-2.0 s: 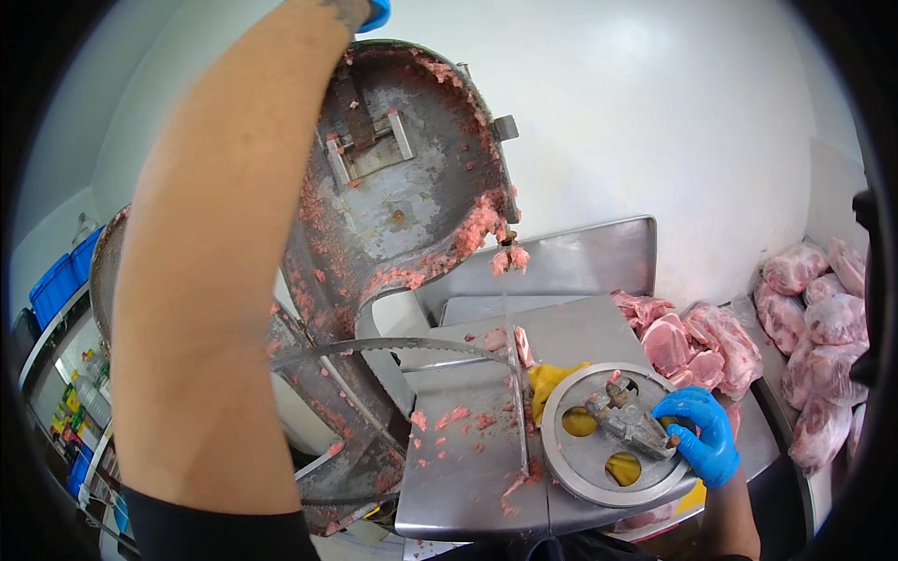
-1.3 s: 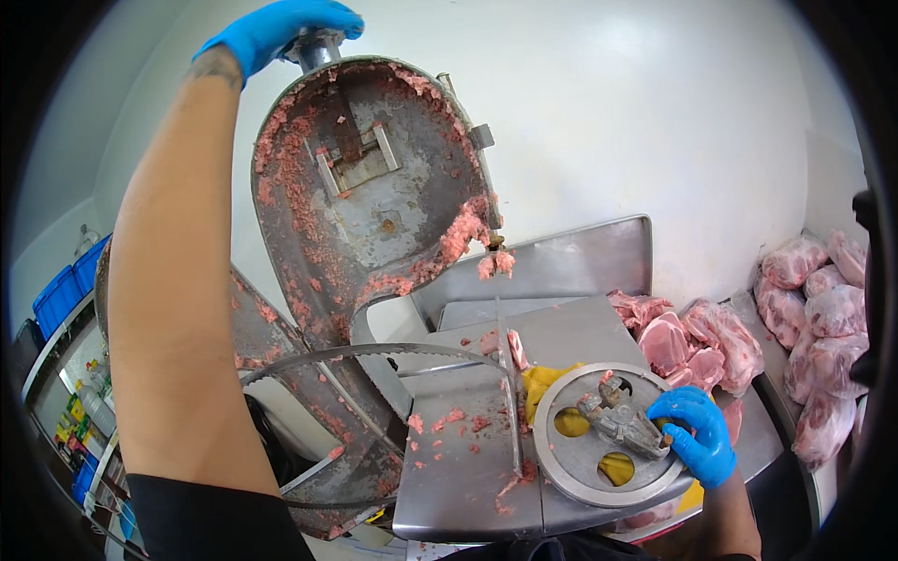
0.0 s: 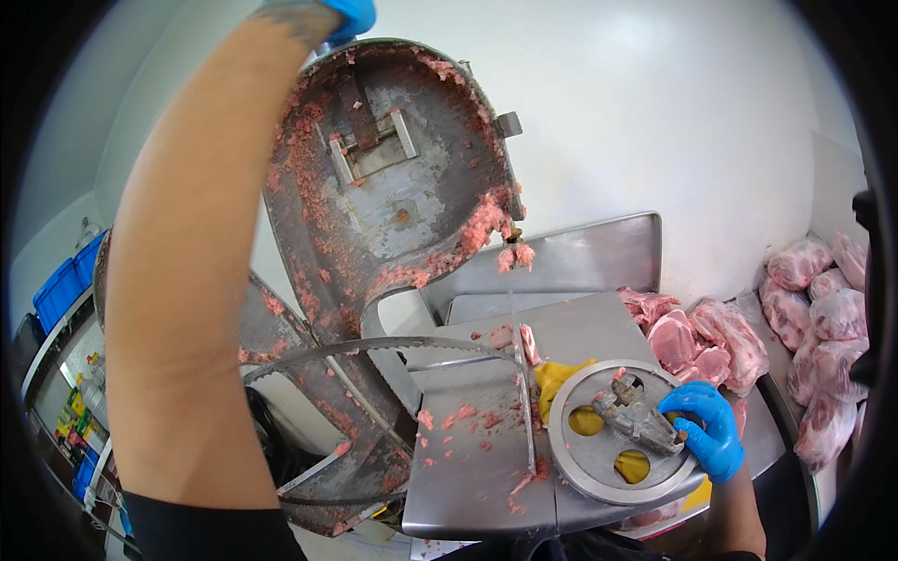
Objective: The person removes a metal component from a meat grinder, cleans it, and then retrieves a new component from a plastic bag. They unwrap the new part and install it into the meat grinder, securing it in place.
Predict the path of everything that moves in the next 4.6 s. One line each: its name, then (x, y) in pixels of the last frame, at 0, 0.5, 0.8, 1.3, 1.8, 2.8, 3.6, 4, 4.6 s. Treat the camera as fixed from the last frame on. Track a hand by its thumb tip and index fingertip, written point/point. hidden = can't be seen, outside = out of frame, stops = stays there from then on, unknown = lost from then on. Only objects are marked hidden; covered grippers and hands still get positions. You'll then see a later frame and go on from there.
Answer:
rusty T-shaped metal sleeve: (363, 123) (363, 123) (363, 123) (363, 123) (363, 123) (363, 123) (363, 123) (363, 123) (358, 97)
left hand: (357, 29)/(344, 32) (361, 18)/(355, 24) (374, 19)/(363, 30) (368, 14)/(365, 25) (354, 19)/(364, 23) (359, 12)/(359, 10) (357, 30)/(345, 33) (369, 7)/(368, 22) (360, 11)/(364, 22)

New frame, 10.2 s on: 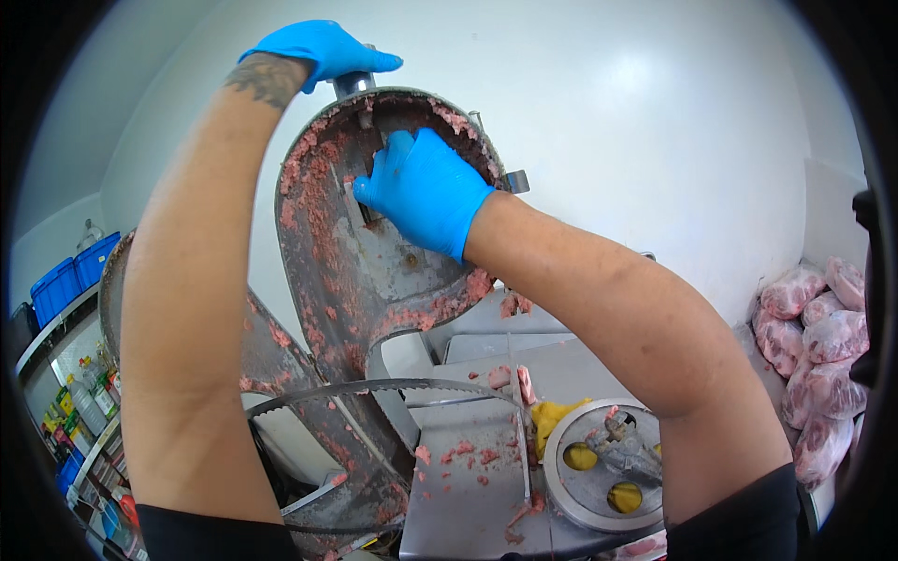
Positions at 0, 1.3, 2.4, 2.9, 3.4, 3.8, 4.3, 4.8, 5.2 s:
left hand: (396, 69)/(359, 74) (384, 72)/(358, 77) (372, 47)/(347, 68) (394, 54)/(351, 77) (375, 74)/(360, 78) (384, 65)/(343, 76) (379, 74)/(357, 66) (362, 58)/(333, 72) (376, 63)/(358, 63)

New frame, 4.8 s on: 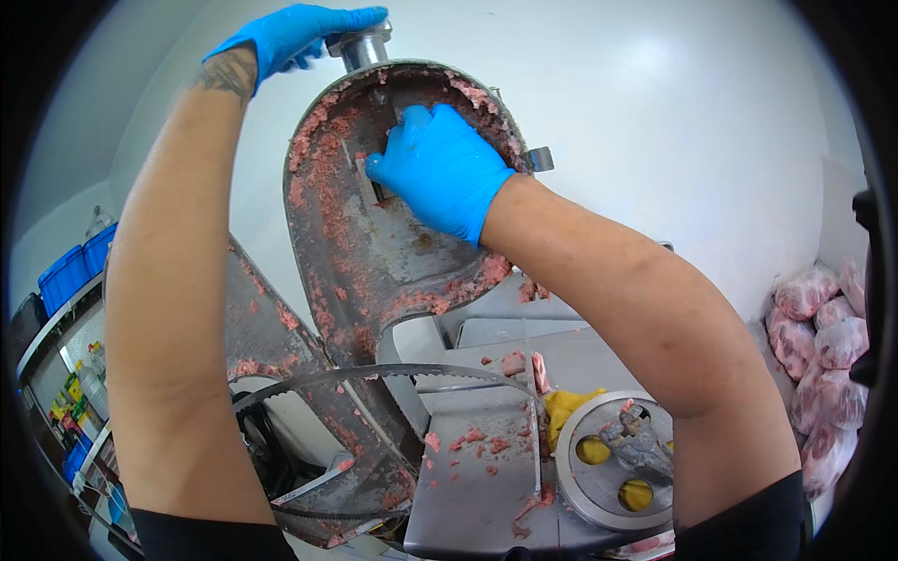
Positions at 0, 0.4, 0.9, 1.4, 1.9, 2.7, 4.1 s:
left hand: (374, 33)/(344, 48) (389, 40)/(370, 40) (405, 36)/(378, 54) (400, 41)/(364, 49) (398, 44)/(384, 39) (397, 39)/(378, 43) (412, 39)/(364, 46)

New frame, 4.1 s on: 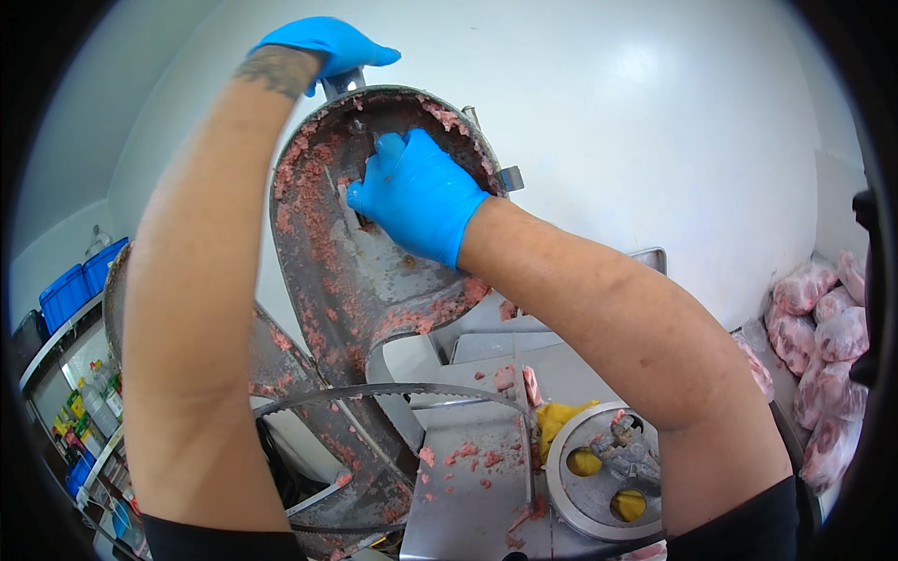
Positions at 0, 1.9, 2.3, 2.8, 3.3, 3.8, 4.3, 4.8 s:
steel tension knob with threaded rod: (342, 80) (139, 367) (287, 547) (463, 491) (464, 475) (475, 484) stops
rusty T-shaped metal sleeve: (373, 143) (391, 212) (499, 292) (728, 541) hidden outside hidden hidden
clear plastic strip: hidden hidden hidden (701, 516) outside outside outside hidden
left hand: (392, 61)/(346, 70) (120, 331)/(119, 272) (283, 545)/(292, 485) (476, 461)/(458, 452) (462, 458)/(443, 413) (458, 555)/(457, 520) outside unknown
right hand: (390, 201)/(374, 197) (433, 246)/(399, 254) (517, 307)/(504, 289) (756, 560)/(748, 538) unknown

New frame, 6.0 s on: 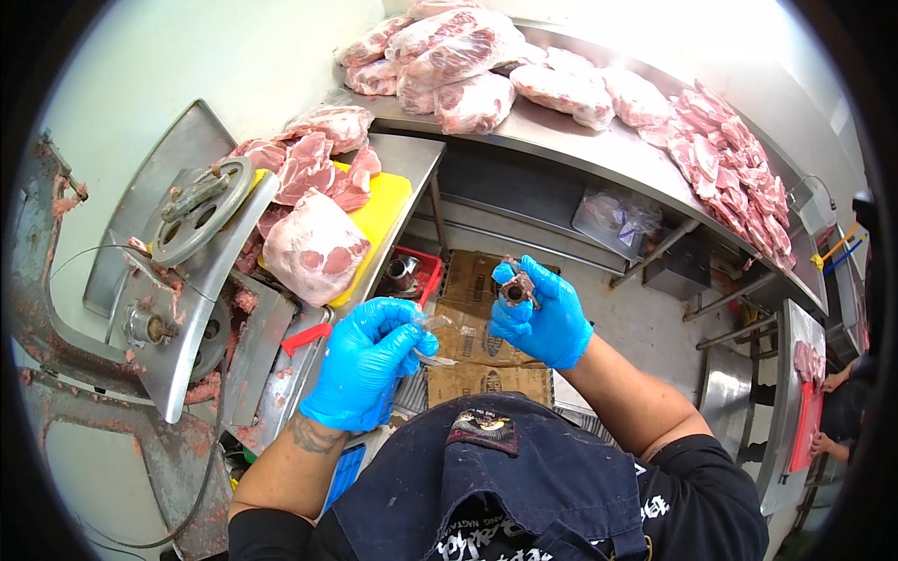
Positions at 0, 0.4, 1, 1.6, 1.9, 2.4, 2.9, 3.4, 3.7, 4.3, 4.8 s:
rusty T-shaped metal sleeve: (516, 288) (474, 266) (391, 269) (344, 339) (336, 357) (329, 366) (370, 333) (359, 334) (367, 327) (383, 304) (411, 324)
clear plastic strip: (432, 325) (393, 325) (349, 346) hidden hidden hidden (309, 376) (332, 383) (335, 372) (355, 341) (394, 374)
left hand: (416, 327)/(418, 313) (380, 331)/(379, 315) (335, 366)/(331, 335) (349, 358)/(338, 326) (343, 376)/(333, 347) (336, 390)/(314, 355) (311, 392)/(286, 360) (328, 394)/(305, 353) (337, 392)/(317, 360) (305, 371)/(338, 375) (371, 388)/(357, 361)
right hand: (529, 256)/(500, 271) (487, 236)/(457, 252) (418, 232)/(390, 249) (365, 340)/(342, 326) (353, 359)/(327, 360) (345, 376)/(323, 375) (354, 367)/(339, 349) (337, 368)/(336, 365) (345, 361)/(343, 354) (357, 331)/(359, 329) (401, 354)/(405, 339)

